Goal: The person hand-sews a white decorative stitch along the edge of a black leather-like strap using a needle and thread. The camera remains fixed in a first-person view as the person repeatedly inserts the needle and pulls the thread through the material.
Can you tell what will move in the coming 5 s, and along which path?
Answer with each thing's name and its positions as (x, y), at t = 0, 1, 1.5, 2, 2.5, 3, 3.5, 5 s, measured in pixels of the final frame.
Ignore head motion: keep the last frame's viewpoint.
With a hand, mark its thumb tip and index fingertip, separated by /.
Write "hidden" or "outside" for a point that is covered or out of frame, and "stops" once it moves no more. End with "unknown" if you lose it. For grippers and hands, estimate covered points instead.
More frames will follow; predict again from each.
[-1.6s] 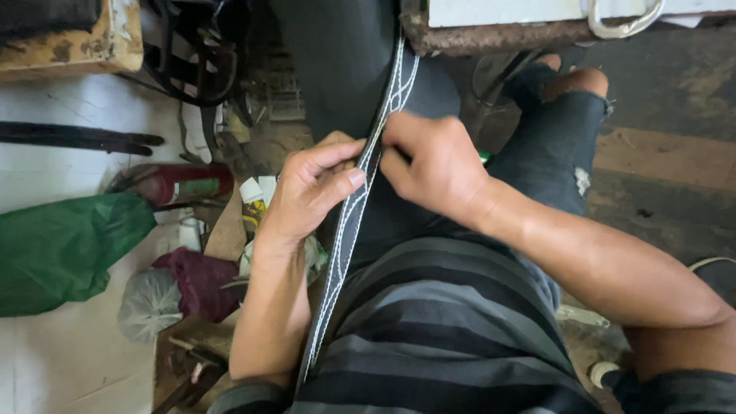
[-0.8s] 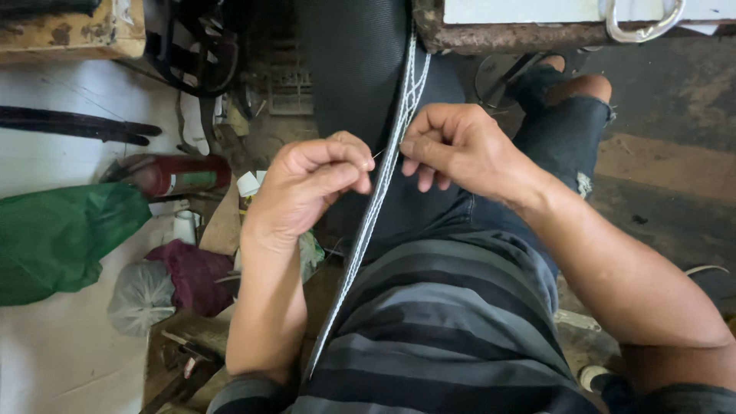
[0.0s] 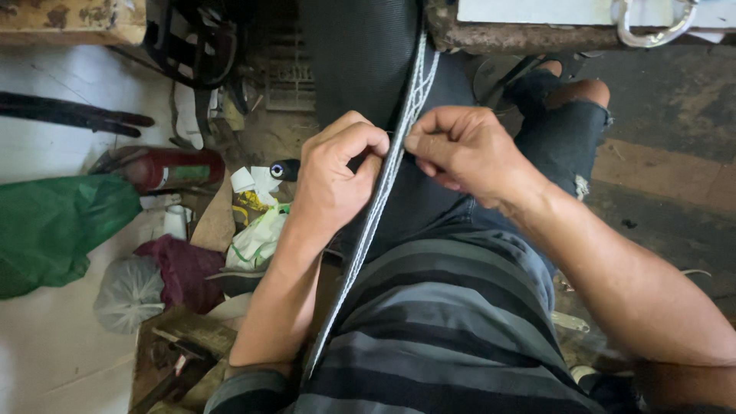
sewing awl needle with wooden handle: hidden (413, 153) (412, 147) (416, 147) (418, 156) (420, 166) (422, 176) (429, 168)
white thread: (390, 133) (400, 142) (405, 145) (406, 144) (384, 145) (395, 150) (405, 155) (409, 162)
left hand: (385, 145)/(387, 155) (387, 179)/(391, 146) (389, 177)/(394, 145) (376, 166)/(386, 139) (376, 154)/(382, 143) (375, 149)/(375, 165) (377, 163)/(381, 146) (376, 177)/(388, 148)
right hand: (408, 142)/(410, 147) (417, 161)/(408, 152) (416, 153)/(409, 145) (417, 154)/(413, 140) (408, 152)/(406, 157) (404, 148)/(404, 152) (408, 184)/(406, 169) (427, 174)/(424, 164)

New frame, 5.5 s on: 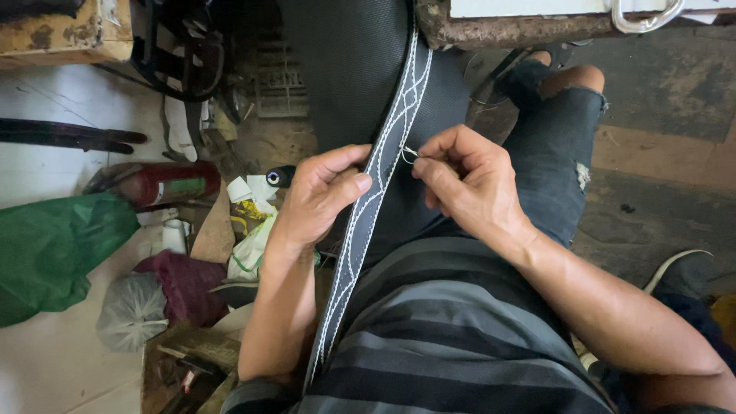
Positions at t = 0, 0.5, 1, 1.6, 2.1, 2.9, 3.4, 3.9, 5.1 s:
black strap with white stitching: (371, 195) (372, 197) (374, 200) (375, 196) (380, 197) (378, 196) (378, 196) (373, 204) (386, 201)
sewing awl needle with wooden handle: (415, 154) (409, 159) (408, 154) (417, 155) hidden hidden (418, 175) (408, 163) hidden
white thread: (407, 155) (403, 156) (402, 153) (401, 148) (381, 152) (394, 158) (401, 162) hidden (366, 177)
left hand: (374, 182)/(379, 151) (376, 181)/(383, 153) (384, 184)/(391, 154) (378, 173)/(389, 154) (377, 161)/(380, 149) (374, 157)/(373, 167) (368, 179)/(373, 156) (377, 196)/(382, 159) (351, 185)/(361, 188)
right hand: (419, 162)/(416, 157) (421, 167)/(415, 162) (422, 157)/(414, 155) (411, 160)/(410, 149) (410, 154)/(404, 163) (405, 152)/(404, 149) (407, 188)/(399, 173) (411, 174)/(400, 160) (417, 158)/(408, 167)

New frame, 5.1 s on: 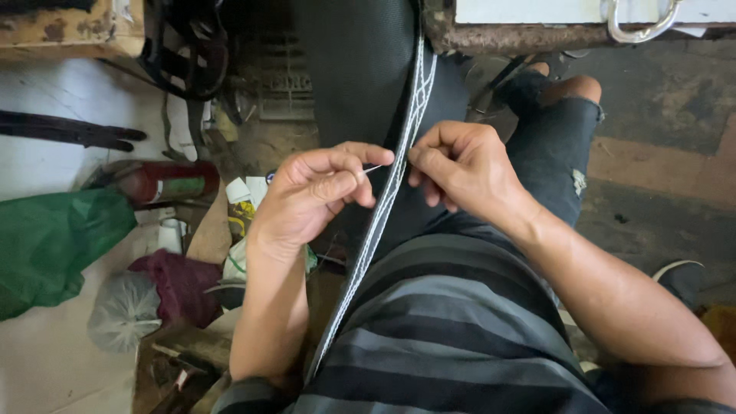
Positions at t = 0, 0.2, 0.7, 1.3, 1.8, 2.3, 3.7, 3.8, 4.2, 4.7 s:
black strap with white stitching: (389, 195) (386, 196) (383, 192) (378, 192) (374, 200) (372, 202) (382, 192) (381, 190) (375, 195) (374, 200)
sewing awl needle with wooden handle: hidden hidden hidden (414, 174) (407, 160) hidden hidden hidden hidden (404, 170)
white thread: (371, 169) (388, 151) (394, 155) (401, 159) (399, 154) (397, 149) (387, 150) hidden hidden hidden
left hand: (356, 177)/(366, 180) (377, 166)/(382, 157) (380, 157)/(385, 168) (368, 177)/(376, 148) (380, 193)/(383, 155) (384, 192)/(388, 158) (374, 159)/(382, 175) (371, 159)/(379, 173) (374, 163)/(379, 152) (369, 203)/(374, 164)
right hand: (419, 155)/(411, 163) (411, 157)/(407, 160) (405, 152)/(407, 159) (412, 187)/(400, 177) (411, 167)/(400, 160) (408, 157)/(403, 152) (404, 153)/(406, 161) (402, 154)/(402, 161) (394, 198)/(391, 187) (407, 179)/(400, 167)

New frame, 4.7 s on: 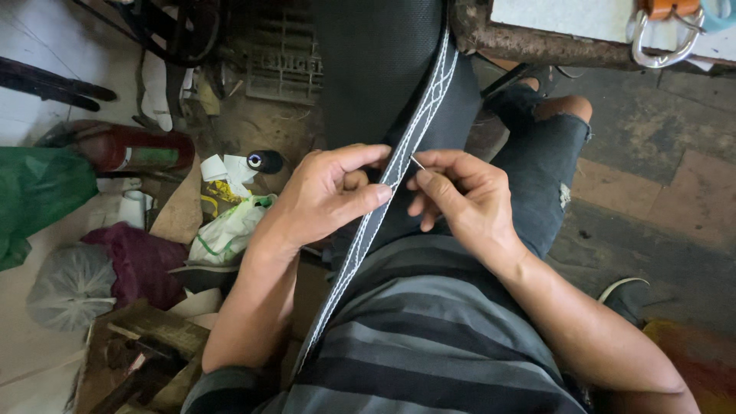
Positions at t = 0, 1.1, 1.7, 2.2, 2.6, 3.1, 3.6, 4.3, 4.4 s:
sewing awl needle with wooden handle: (420, 166) (418, 162) (415, 168) (413, 174) (411, 179) (408, 164) (412, 160) hidden hidden
white thread: hidden (412, 160) (395, 168) (382, 175) (372, 181) (370, 174) (368, 168) (390, 148) (394, 149)
left hand: (383, 195)/(390, 156) (373, 196)/(379, 188) (384, 155)/(391, 169) (393, 167)/(397, 144) (382, 206)/(386, 154) (380, 202)/(391, 156) (377, 194)/(387, 154) (381, 152)/(381, 153) (372, 163)/(380, 171)
right hand: (422, 175)/(415, 163) (420, 168)/(416, 160) (413, 157)/(414, 165) (420, 161)/(422, 151) (410, 193)/(405, 179) (412, 172)/(405, 163) (406, 160)/(404, 157) (411, 162)/(412, 172) (413, 160)/(412, 169)

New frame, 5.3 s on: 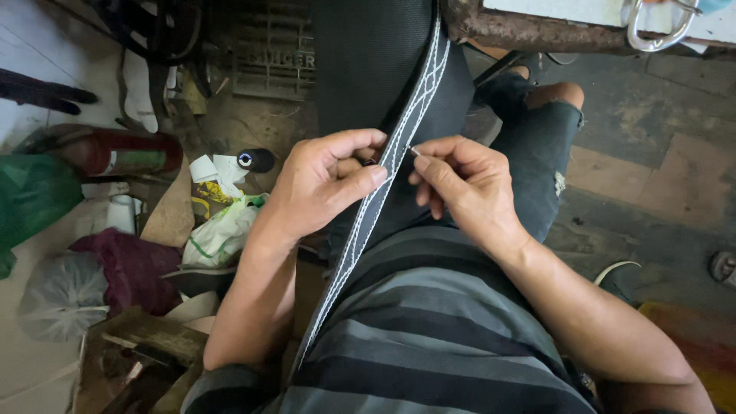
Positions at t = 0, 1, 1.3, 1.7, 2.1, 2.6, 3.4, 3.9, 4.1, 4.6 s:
sewing awl needle with wooden handle: (416, 153) (417, 147) (414, 146) (414, 150) (409, 147) (413, 149) (442, 174) (423, 158) (416, 157) (410, 155)
right hand: (420, 161)/(412, 155) (423, 153)/(416, 142) (417, 155)/(413, 145) (418, 159)/(414, 147) (409, 152)/(411, 151) (414, 154)/(412, 149) (445, 188)/(437, 180) (426, 168)/(423, 161) (421, 165)/(420, 160) (419, 162)/(414, 160)

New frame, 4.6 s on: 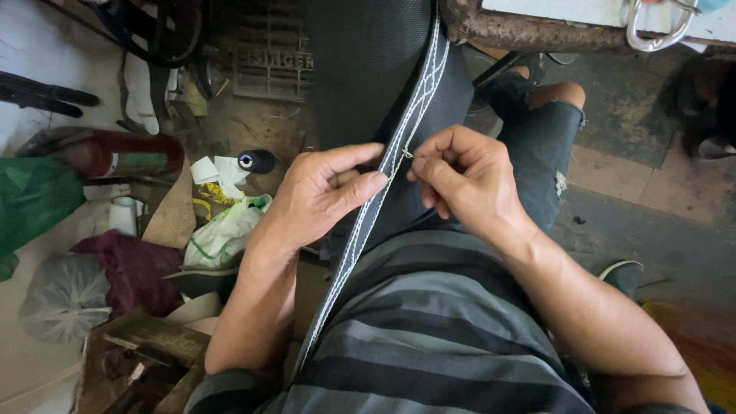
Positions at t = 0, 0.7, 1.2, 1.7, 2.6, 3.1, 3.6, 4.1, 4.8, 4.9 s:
black strap with white stitching: (379, 191) (384, 187) (417, 130) (431, 129) (425, 152) (438, 144) (430, 158) stops
sewing awl needle with wooden handle: (411, 156) (426, 152) (458, 96) (458, 72) hidden hidden (459, 112) (459, 105) hidden hidden
white thread: (406, 154) (369, 154) (414, 109) (451, 72) hidden hidden hidden (426, 127) (451, 109) (441, 115)
left hand: (381, 182)/(389, 151) (339, 152)/(348, 162) (415, 95)/(430, 80) (436, 92)/(424, 102) (427, 100)/(431, 102) (444, 101)/(448, 67) (435, 143)/(421, 101) (453, 143)/(441, 94) (435, 120)/(437, 123) (426, 124)/(438, 125)
right hand: (419, 163)/(414, 162) (418, 154)/(419, 125) (451, 100)/(444, 73) (466, 76)/(460, 68) (453, 87)/(451, 96) (459, 92)/(462, 81) (465, 125)/(453, 112) (468, 107)/(454, 104) (469, 103)/(459, 110) (463, 104)/(457, 111)

